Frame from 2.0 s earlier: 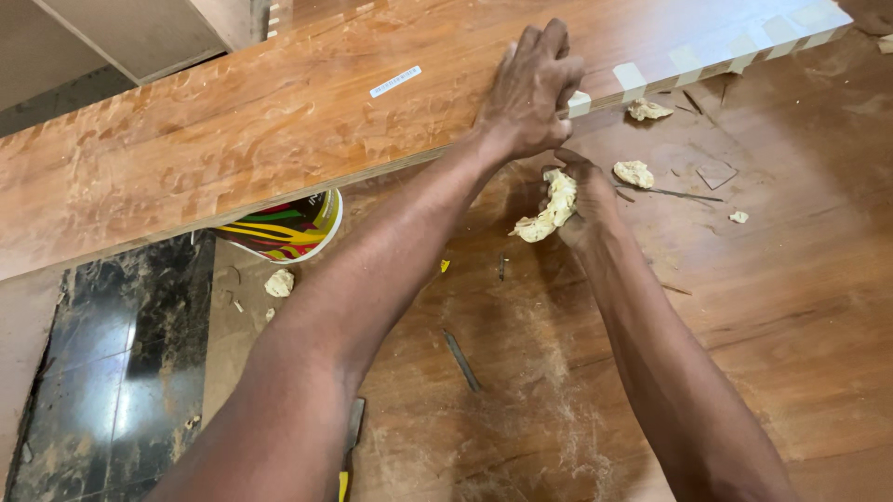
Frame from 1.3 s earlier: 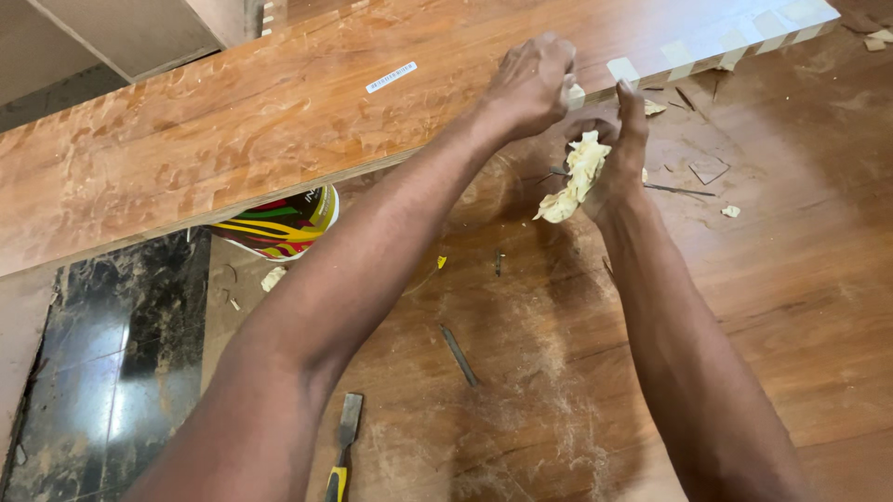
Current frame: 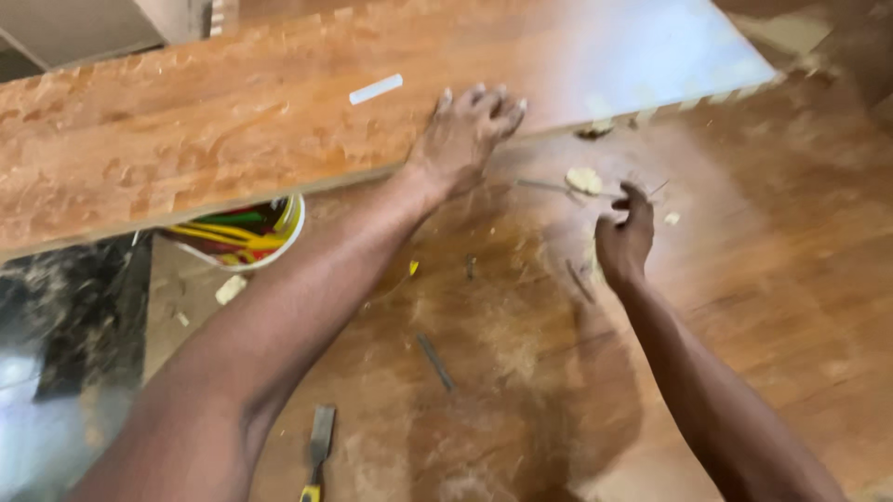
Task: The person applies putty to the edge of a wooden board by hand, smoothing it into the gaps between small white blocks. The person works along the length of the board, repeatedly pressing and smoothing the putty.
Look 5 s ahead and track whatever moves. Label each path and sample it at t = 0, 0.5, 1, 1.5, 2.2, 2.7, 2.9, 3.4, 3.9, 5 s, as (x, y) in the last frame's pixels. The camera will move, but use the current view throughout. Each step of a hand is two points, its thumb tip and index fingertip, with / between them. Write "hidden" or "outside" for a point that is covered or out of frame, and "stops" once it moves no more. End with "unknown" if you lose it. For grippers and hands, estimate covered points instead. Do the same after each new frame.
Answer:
long laminated wooden board: (321, 109) (339, 105) (336, 105) (352, 118) (358, 100) (318, 125) (320, 120) (326, 126) (315, 131) (321, 114)
crumpled wad of masking tape: (593, 258) outside (892, 113) (803, 140) (716, 257) (711, 259) (775, 222) (862, 149) hidden (629, 234)
left hand: (479, 163)/(519, 111) (515, 179)/(536, 120) (493, 173)/(531, 118) (474, 203)/(496, 139) (546, 181)/(532, 177) (560, 191)/(551, 132) (555, 173)/(558, 132) (577, 167)/(562, 127) (562, 176)/(531, 151) (517, 148)/(494, 151)
right hand: (601, 227)/(614, 197) outside (805, 84)/(836, 74) (740, 91)/(751, 108) (683, 223)/(683, 192) (673, 226)/(672, 223) (742, 187)/(756, 182) (853, 96)/(851, 89) (763, 91)/(756, 100) (587, 167)/(564, 200)

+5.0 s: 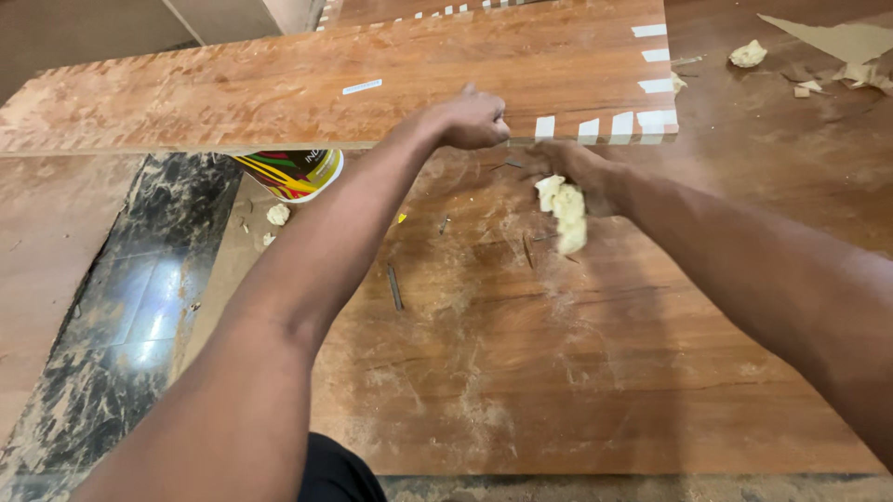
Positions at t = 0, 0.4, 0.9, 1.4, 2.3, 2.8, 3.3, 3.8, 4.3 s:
crumpled wad of masking tape: (567, 213) (524, 202) (550, 208) (624, 236) (605, 243) (567, 214) (556, 202) (574, 212) (629, 243)
left hand: (496, 131)/(481, 132) (500, 171)/(484, 169) (489, 134)/(488, 127) (543, 176)/(555, 127) (522, 118)/(529, 127) (531, 115)/(531, 127) (539, 161)/(517, 168) (553, 146)/(546, 125) (584, 144)/(597, 122)
right hand: (533, 151)/(519, 178) (501, 135)/(493, 153) (516, 167)/(517, 171) (613, 187)/(617, 187) (577, 216)/(580, 227) (541, 141)/(531, 172) (537, 142)/(529, 155) (545, 168)/(543, 167) (612, 205)/(607, 195)

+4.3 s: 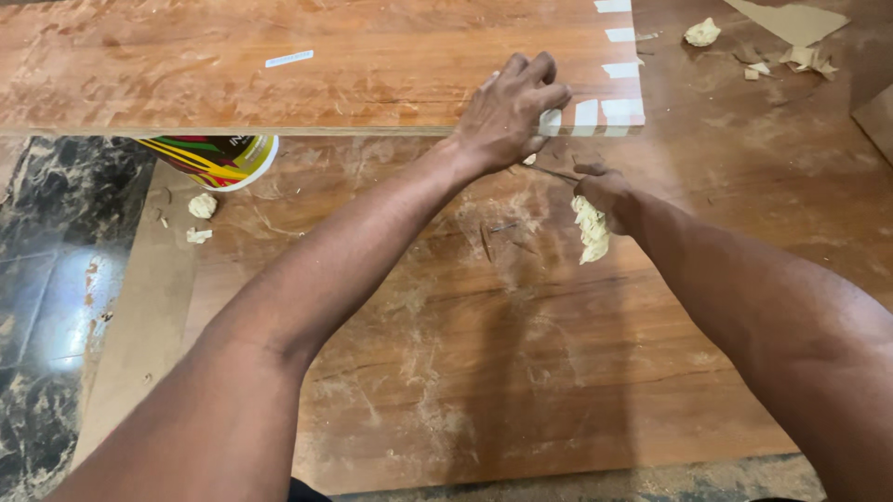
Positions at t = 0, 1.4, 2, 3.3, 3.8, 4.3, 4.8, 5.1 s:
crumpled wad of masking tape: (592, 229) (568, 194) (565, 201) (620, 232) (612, 224) (602, 207) stops
left hand: (547, 126)/(561, 102) (536, 205)/(520, 225) (569, 161)/(579, 107) (551, 108)/(565, 114) (584, 89)/(577, 91) (570, 119)/(567, 121) (556, 177)/(539, 176) (548, 137)/(535, 128)
right hand: (575, 189)/(570, 178) (540, 138)/(535, 147) (536, 149)/(529, 144) (586, 194)/(584, 196) (576, 188)/(575, 192) (608, 100)/(558, 165) (570, 156)/(567, 160) (568, 157)/(565, 144)

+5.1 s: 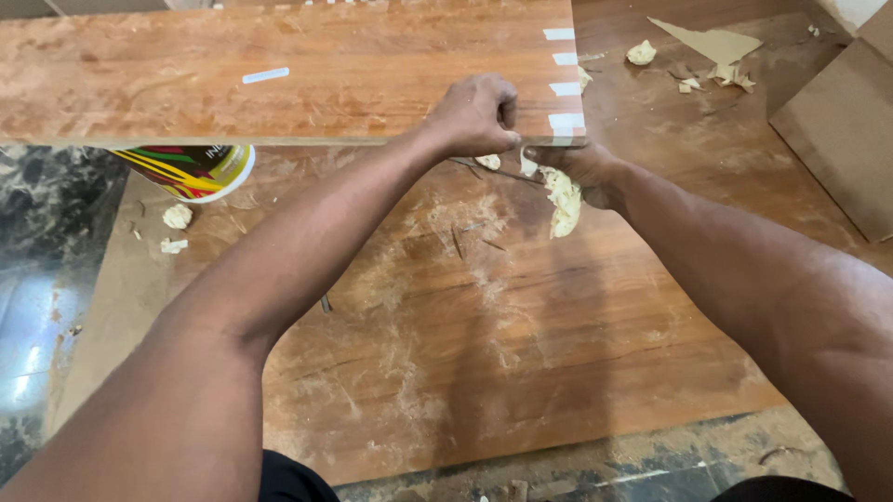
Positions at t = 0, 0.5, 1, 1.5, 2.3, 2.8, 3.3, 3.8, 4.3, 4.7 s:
long laminated wooden board: (251, 72) (251, 72) (244, 77) (249, 92) (201, 102) (208, 93) (201, 91) (204, 93) (202, 96) (216, 86)
crumpled wad of masking tape: (562, 202) (592, 210) (632, 218) (627, 194) (615, 140) (590, 142) (615, 134) (614, 126) (614, 118) (613, 112)
left hand: (511, 135)/(499, 126) (511, 153)/(520, 114) (562, 135)/(569, 105) (544, 202)/(556, 166) (489, 261)/(532, 147) (481, 244)/(528, 147) (496, 217)/(531, 123) (494, 215)/(533, 126) (495, 209)/(535, 128) (495, 220)/(534, 127)
right hand: (529, 154)/(527, 144) (587, 166)/(579, 174) (555, 124)/(546, 135) (555, 93)/(548, 106) (569, 110)/(562, 96) (555, 107)/(558, 105) (560, 96)/(567, 76) (573, 87)/(565, 86) (566, 89)/(573, 82) (583, 62)/(585, 78)

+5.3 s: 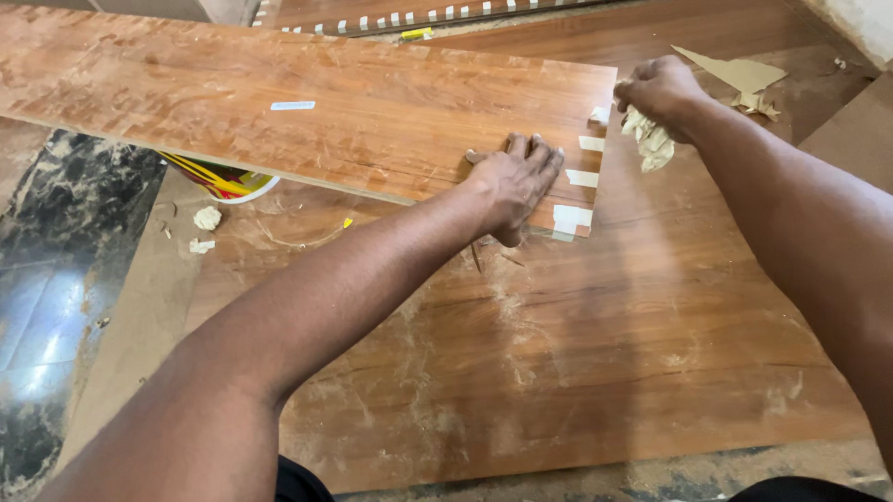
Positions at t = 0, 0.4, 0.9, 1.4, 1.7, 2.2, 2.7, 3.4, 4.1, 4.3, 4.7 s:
crumpled wad of masking tape: (650, 139) (640, 165) (628, 176) (615, 222) (676, 269) (672, 179) (664, 148) (655, 159) (612, 148) (611, 148) (619, 135)
right hand: (615, 92)/(623, 105) (580, 116)/(600, 113) (627, 125)/(628, 137) (586, 179)/(580, 178) (634, 244)/(617, 224) (639, 129)/(641, 139) (669, 83)/(665, 95) (633, 88)/(640, 97) (595, 177)/(583, 134) (601, 176)/(592, 141) (615, 155)/(580, 127)

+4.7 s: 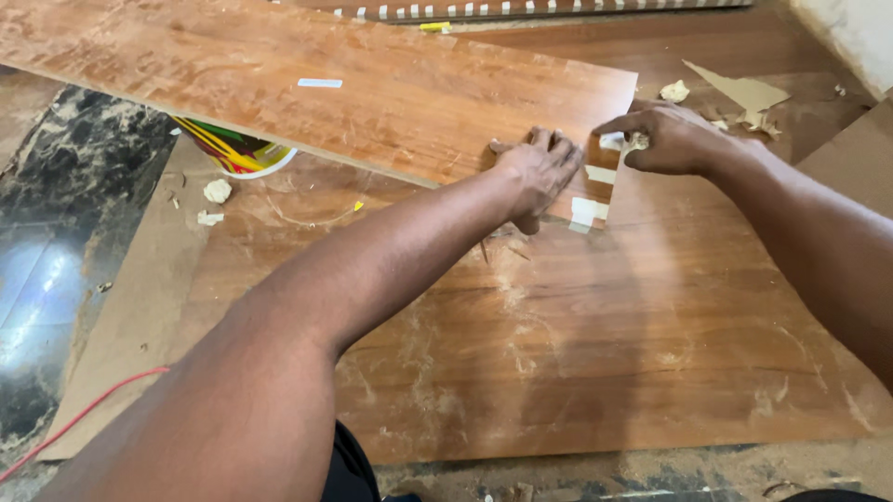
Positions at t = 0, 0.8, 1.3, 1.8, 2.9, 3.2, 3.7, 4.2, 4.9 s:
long laminated wooden board: (293, 79) (290, 85) (289, 86) (300, 86) (306, 87) stops
crumpled wad of masking tape: (638, 142) (688, 166) (637, 140) (672, 208) (682, 181) (669, 188) (622, 173) (632, 177) (674, 193)
right hand: (633, 161)/(601, 132) (617, 144)/(618, 143) (612, 155)/(603, 140) (650, 173)/(624, 171) (630, 167)/(652, 162) (628, 200)/(589, 150) (604, 207)/(585, 162) (609, 178)/(591, 167) (627, 172)/(640, 177)

